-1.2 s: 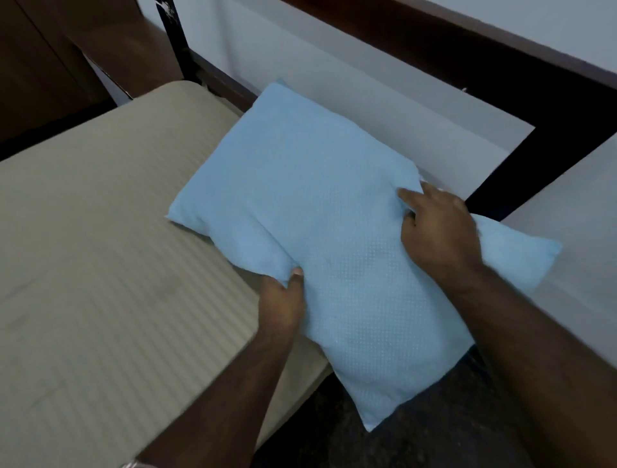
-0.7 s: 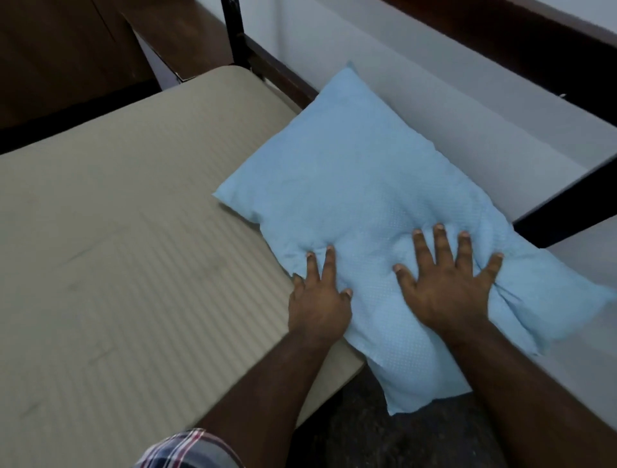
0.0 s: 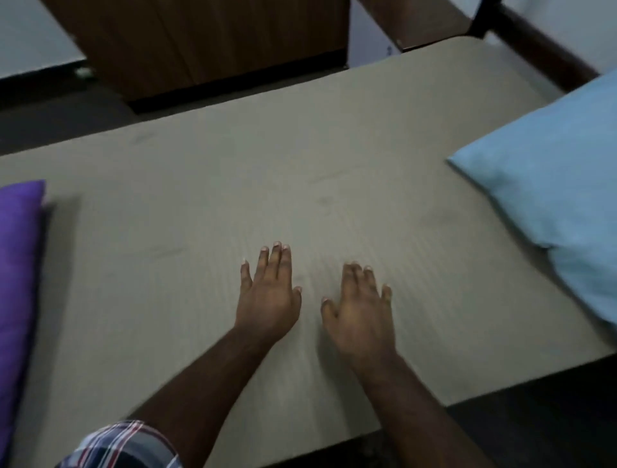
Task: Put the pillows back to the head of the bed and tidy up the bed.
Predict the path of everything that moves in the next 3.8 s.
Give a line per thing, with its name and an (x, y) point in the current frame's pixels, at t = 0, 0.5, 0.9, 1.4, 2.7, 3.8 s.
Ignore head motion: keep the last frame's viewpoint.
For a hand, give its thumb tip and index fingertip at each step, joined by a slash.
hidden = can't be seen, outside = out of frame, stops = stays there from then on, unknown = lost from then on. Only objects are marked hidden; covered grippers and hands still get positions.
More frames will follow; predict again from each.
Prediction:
purple polka-dot pillow: (14, 290) (14, 290) outside (10, 261) (464, 33) (477, 50)
left hand: (297, 284)/(280, 246) outside outside outside (428, 25)/(401, 32) (496, 103)/(458, 96)
right hand: (326, 293)/(349, 260) outside/(36, 340) outside (129, 255)/(138, 223) outside (606, 43)/(600, 41)

